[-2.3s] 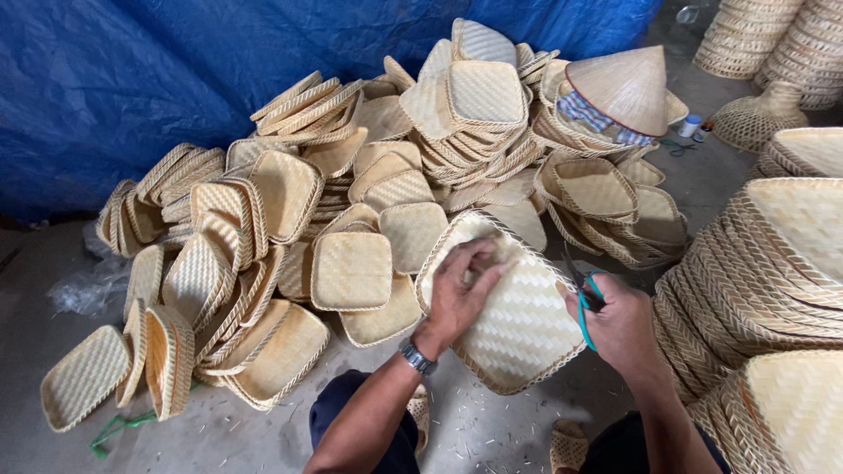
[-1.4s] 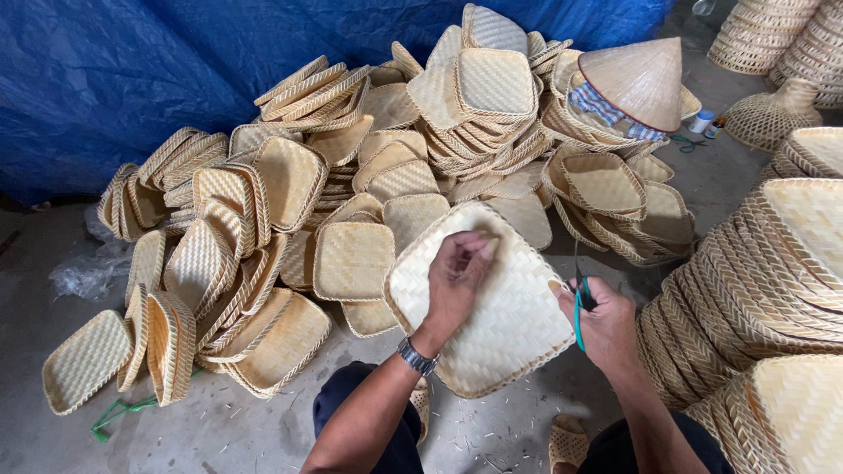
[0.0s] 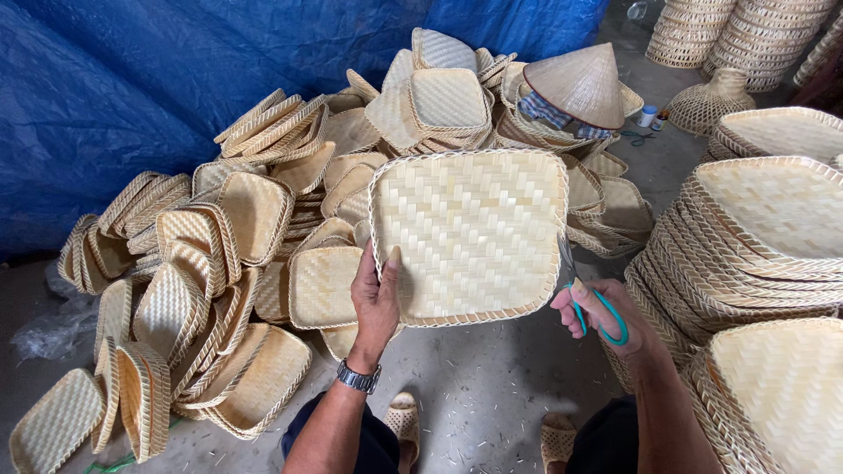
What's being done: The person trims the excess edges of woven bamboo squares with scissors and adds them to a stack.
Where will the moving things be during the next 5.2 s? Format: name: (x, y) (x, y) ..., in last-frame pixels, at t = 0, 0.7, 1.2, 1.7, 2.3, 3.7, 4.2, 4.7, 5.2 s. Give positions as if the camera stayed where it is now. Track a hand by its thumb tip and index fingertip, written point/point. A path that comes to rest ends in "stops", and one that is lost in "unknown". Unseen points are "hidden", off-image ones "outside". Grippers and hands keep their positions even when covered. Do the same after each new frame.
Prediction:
teal-handled scissors: (582, 290) (582, 288) (586, 289) (603, 275) (594, 276) (609, 272) (606, 287) (568, 300) (569, 300)
square woven bamboo tray: (469, 237) (473, 239) (459, 232) (451, 227) (499, 273) (508, 231) (504, 237) (474, 274) (469, 279)
left hand: (395, 260)/(379, 231) (397, 261)/(385, 232) (389, 255)/(379, 229) (383, 248)/(370, 223) (433, 277)/(394, 232) (402, 256)/(414, 239) (403, 256)/(416, 242) (471, 223)/(447, 188) (455, 217)/(449, 188)
right hand: (577, 285)/(558, 308) (572, 285)/(562, 306) (572, 290)/(568, 305) (585, 267)/(575, 263) (569, 269)/(600, 284) (578, 271)/(581, 277) (579, 279)/(588, 280) (543, 292)/(565, 298) (545, 296)/(564, 297)

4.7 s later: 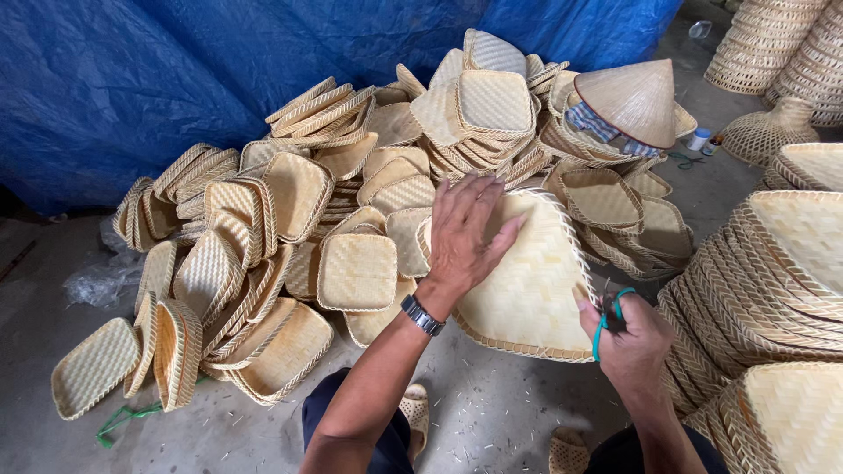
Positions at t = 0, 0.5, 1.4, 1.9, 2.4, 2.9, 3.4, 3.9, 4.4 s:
teal-handled scissors: (607, 311) (608, 311) (620, 312) (648, 298) (557, 286) (521, 267) (515, 268) (512, 267) (690, 297)
square woven bamboo tray: (514, 274) (508, 279) (512, 287) (533, 309) (579, 278) (591, 265) (593, 264) (580, 252) (545, 259)
left hand: (518, 223)/(499, 185) (502, 216)/(500, 186) (504, 218)/(500, 190) (498, 224)/(512, 219) (464, 224)/(480, 221) (474, 234)/(489, 229) (474, 232)/(492, 226) (468, 230)/(484, 223) (434, 230)/(447, 226)
right hand: (581, 301)/(604, 309) (583, 305)/(603, 308) (591, 308)/(609, 305) (616, 306)/(632, 298) (559, 295)/(588, 293) (531, 274)/(550, 280) (523, 277)/(540, 279) (519, 277)/(533, 274) (657, 286)/(682, 292)

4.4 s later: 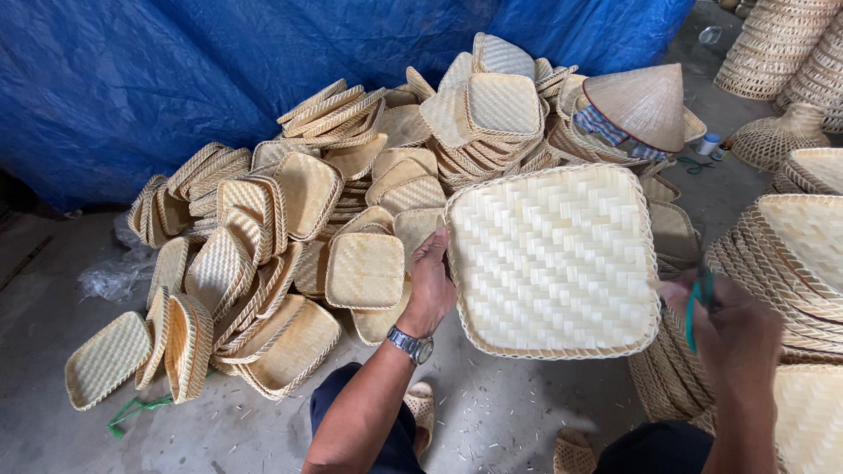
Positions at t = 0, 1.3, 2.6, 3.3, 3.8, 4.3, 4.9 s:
teal-handled scissors: (698, 300) (626, 277) (690, 281) (541, 289) (531, 285) (580, 281) (657, 284)
square woven bamboo tray: (552, 262) (541, 259) (577, 242) (532, 250) (531, 256) (526, 254) (519, 220)
left hand: (441, 232)/(454, 228) (458, 256)/(468, 248) (466, 275)/(465, 237) (502, 290)/(492, 249) (501, 291)/(492, 249) (484, 279)/(478, 243) (414, 244)/(429, 231)
right hand: (665, 289)/(689, 295) (604, 278)/(630, 279) (661, 279)/(661, 274) (552, 293)/(567, 297) (542, 290)/(558, 293) (563, 284)/(591, 286) (611, 292)/(619, 279)

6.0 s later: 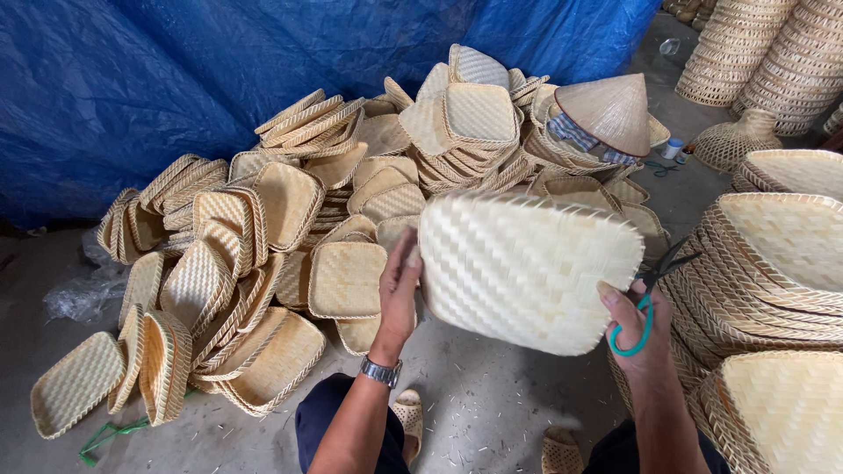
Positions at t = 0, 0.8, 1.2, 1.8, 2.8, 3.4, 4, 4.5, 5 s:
teal-handled scissors: (645, 292) (641, 293) (639, 295) (653, 303) (820, 457) outside outside (808, 459) (648, 381)
square woven bamboo tray: (529, 271) (541, 308) (543, 310) (526, 264) (743, 329) outside (842, 441) stops
left hand: (419, 258)/(412, 231) (511, 269)/(507, 244) (506, 281)/(506, 246) (501, 279)/(486, 262) (546, 337)/(575, 319) (537, 361)/(550, 341) (536, 358)/(545, 338) (382, 308)/(380, 288) outside
right hand: (607, 293)/(609, 295) (603, 307)/(604, 296) (599, 309)/(602, 297) (625, 282)/(624, 281) (819, 440)/(830, 448) outside outside (782, 454)/outside (636, 374)/(659, 389)

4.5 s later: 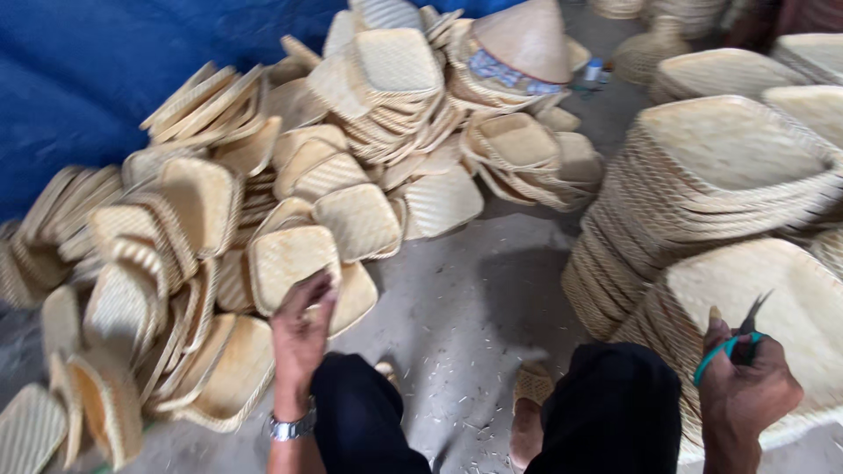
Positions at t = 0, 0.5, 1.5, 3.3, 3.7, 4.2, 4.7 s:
teal-handled scissors: (738, 340) (601, 301) (574, 318) hidden (544, 299) (515, 204) (554, 200)
square woven bamboo tray: (294, 267) (294, 267) (294, 267) (283, 265) (302, 229) (384, 185) (431, 160)
left hand: (332, 297)/(325, 277) outside (371, 447)/(370, 454) (286, 300)/(288, 301) (286, 274)/(291, 275) (322, 232)/(327, 226) (336, 207)/(343, 188)
right hand: (717, 341)/(729, 360) (590, 298)/(611, 307) (569, 321)/(582, 314) unknown

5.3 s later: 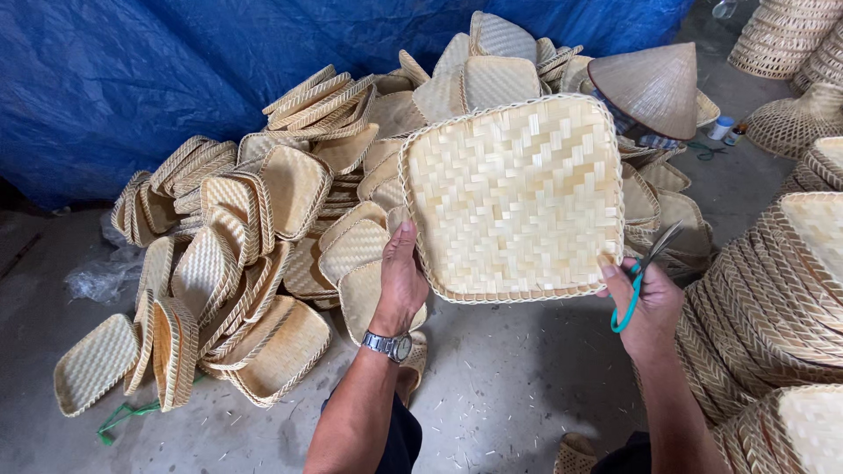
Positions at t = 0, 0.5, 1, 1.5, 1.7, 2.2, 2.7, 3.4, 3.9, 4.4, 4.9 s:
teal-handled scissors: (637, 274) (670, 274) (629, 302) (622, 299) (645, 292) (663, 289) (660, 289) (665, 284) (686, 281) (639, 315) (600, 321)
square woven bamboo tray: (512, 200) (534, 233) (526, 286) (521, 299) (534, 292) (538, 294) (539, 296) (546, 291) (556, 250) (535, 276) (487, 263)
left hand: (407, 224)/(424, 216) (429, 237)/(431, 219) (520, 268)/(469, 186) (506, 265)/(469, 213) (475, 251)/(459, 212) (465, 247)/(461, 225) (463, 248)/(462, 226) (478, 233)/(472, 208) (559, 372)/(562, 300) (412, 224)/(456, 233) (438, 231)/(444, 235)
right hand: (607, 269)/(609, 267) (636, 269)/(636, 261) (599, 303)/(607, 290) (595, 305)/(602, 291) (614, 299)/(618, 285) (627, 295)/(631, 284) (626, 294)/(631, 284) (632, 288)/(635, 281) (655, 268)/(650, 267) (609, 305)/(620, 290) (565, 329)/(579, 300)

